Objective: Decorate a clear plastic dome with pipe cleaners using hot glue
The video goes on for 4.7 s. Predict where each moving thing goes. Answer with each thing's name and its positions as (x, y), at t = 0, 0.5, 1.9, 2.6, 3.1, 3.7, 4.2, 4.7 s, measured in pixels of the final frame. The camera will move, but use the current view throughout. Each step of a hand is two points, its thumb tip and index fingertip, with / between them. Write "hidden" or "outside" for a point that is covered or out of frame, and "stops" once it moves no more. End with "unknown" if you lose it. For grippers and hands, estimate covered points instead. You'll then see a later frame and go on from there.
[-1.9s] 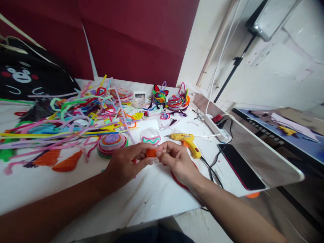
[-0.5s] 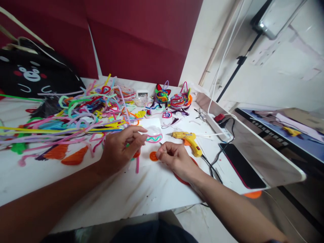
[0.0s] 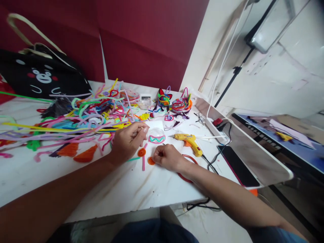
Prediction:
short red pipe cleaner: hidden hidden (156, 113) (152, 124) (155, 136) (158, 135) stops
left hand: (146, 130)/(148, 130) (149, 131)/(150, 134) (154, 152)/(152, 156) (151, 128)/(150, 133) (153, 137)/(152, 142) (155, 139)/(154, 141) (158, 141)/(155, 145) (155, 140)/(151, 146)
right hand: (155, 160)/(156, 162) (155, 155)/(156, 160) (154, 109)/(155, 108) (151, 123)/(155, 121) (153, 138)/(157, 140) (157, 137)/(160, 140) (156, 140)/(159, 142) (158, 138)/(161, 140)

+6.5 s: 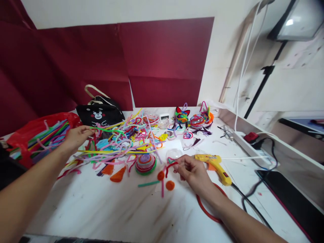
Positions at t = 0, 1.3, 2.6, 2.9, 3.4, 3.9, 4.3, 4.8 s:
long red pipe cleaner: (93, 136) (115, 117) (169, 158) (172, 156) (173, 148) (169, 170) (161, 176) (159, 183)
left hand: (97, 130)/(95, 131) (117, 119)/(118, 118) (179, 147)/(180, 145) (181, 145)/(182, 139) (176, 144)/(174, 149) (178, 149)/(178, 156) (174, 152)/(173, 156) (173, 159)/(172, 162)
right hand: (173, 165)/(175, 167) (172, 167)/(174, 171) (179, 160)/(178, 159) (182, 157)/(181, 162) (187, 155)/(186, 159) (191, 150)/(189, 155) (179, 160)/(179, 163) (181, 164)/(184, 171)

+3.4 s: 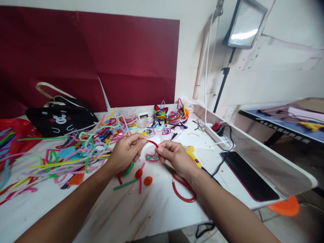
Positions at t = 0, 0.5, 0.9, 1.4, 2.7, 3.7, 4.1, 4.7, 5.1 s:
long red pipe cleaner: (142, 144) (138, 166) (132, 174) (130, 182) (141, 181) (151, 185) (146, 187) stops
left hand: (147, 140)/(147, 146) (150, 145)/(151, 152) (146, 149)/(147, 153) (146, 156)/(146, 160) (148, 157)/(148, 162) (152, 158)/(149, 169) (152, 157)/(150, 166) (151, 160)/(146, 169) (150, 157)/(149, 165)
right hand: (156, 149)/(157, 153) (160, 144)/(160, 149) (152, 156)/(153, 159) (155, 160)/(158, 166) (154, 155)/(153, 159) (152, 155)/(155, 156) (152, 159)/(154, 153) (155, 159)/(155, 162) (156, 158)/(155, 160)

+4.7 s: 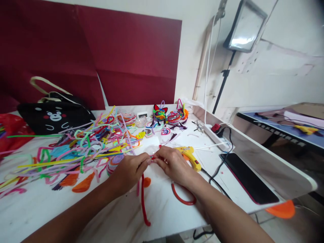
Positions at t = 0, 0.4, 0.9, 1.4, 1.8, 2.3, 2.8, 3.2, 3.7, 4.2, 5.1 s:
long red pipe cleaner: (143, 189) (143, 187) (150, 185) (150, 186) (145, 187) (145, 189) (147, 188) (147, 187) (144, 192) (134, 193) (127, 197)
left hand: (150, 160)/(144, 170) (149, 157)/(148, 166) (151, 158)/(150, 168) (149, 161)/(151, 165) (149, 159)/(145, 170) (151, 161)/(149, 169) (151, 159)/(150, 169) (150, 160)/(148, 169) (151, 162)/(147, 171) (150, 160)/(148, 170) (149, 160)/(147, 168)
right hand: (154, 160)/(154, 163) (155, 158)/(154, 161) (152, 156)/(155, 156) (150, 156)/(153, 157) (156, 156)/(153, 154) (156, 159)/(154, 162) (152, 156)/(155, 157) (151, 157)/(153, 158) (155, 160)/(154, 165) (154, 157)/(155, 160) (152, 159)/(151, 161)

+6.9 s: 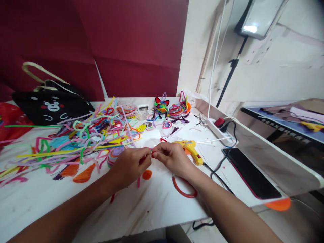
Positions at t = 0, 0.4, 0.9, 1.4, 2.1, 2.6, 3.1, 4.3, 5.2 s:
long red pipe cleaner: (152, 154) (153, 153) (153, 152) (153, 152) (153, 151) (152, 149) (152, 151) (154, 147) (153, 158)
left hand: (149, 157)/(145, 166) (150, 154)/(147, 163) (152, 152)/(149, 161) (149, 152)/(146, 162) (150, 151)/(150, 158) (149, 150)/(149, 157) (149, 152)/(148, 158) (150, 149)/(150, 152) (151, 154)/(150, 158)
right hand: (154, 155)/(152, 157) (155, 153)/(156, 157) (153, 150)/(156, 152) (153, 152)/(153, 151) (153, 150)/(155, 153) (151, 151)/(153, 148) (152, 152)/(152, 155) (154, 146)/(155, 150) (148, 160)/(153, 161)

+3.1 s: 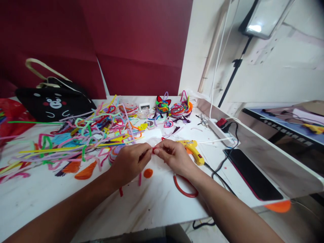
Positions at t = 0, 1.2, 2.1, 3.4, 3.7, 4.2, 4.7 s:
long red pipe cleaner: (153, 150) (156, 145) (155, 156) (156, 148) (156, 152) (156, 149) (156, 148)
left hand: (150, 150)/(149, 157) (152, 147)/(151, 150) (153, 152)/(151, 157) (151, 147)/(151, 151) stops
right hand: (154, 151)/(154, 153) (156, 144)/(157, 148) (150, 158)/(155, 159) (157, 143)/(158, 149) (152, 156)/(156, 155) (153, 151)/(157, 151) (154, 147)/(157, 149)

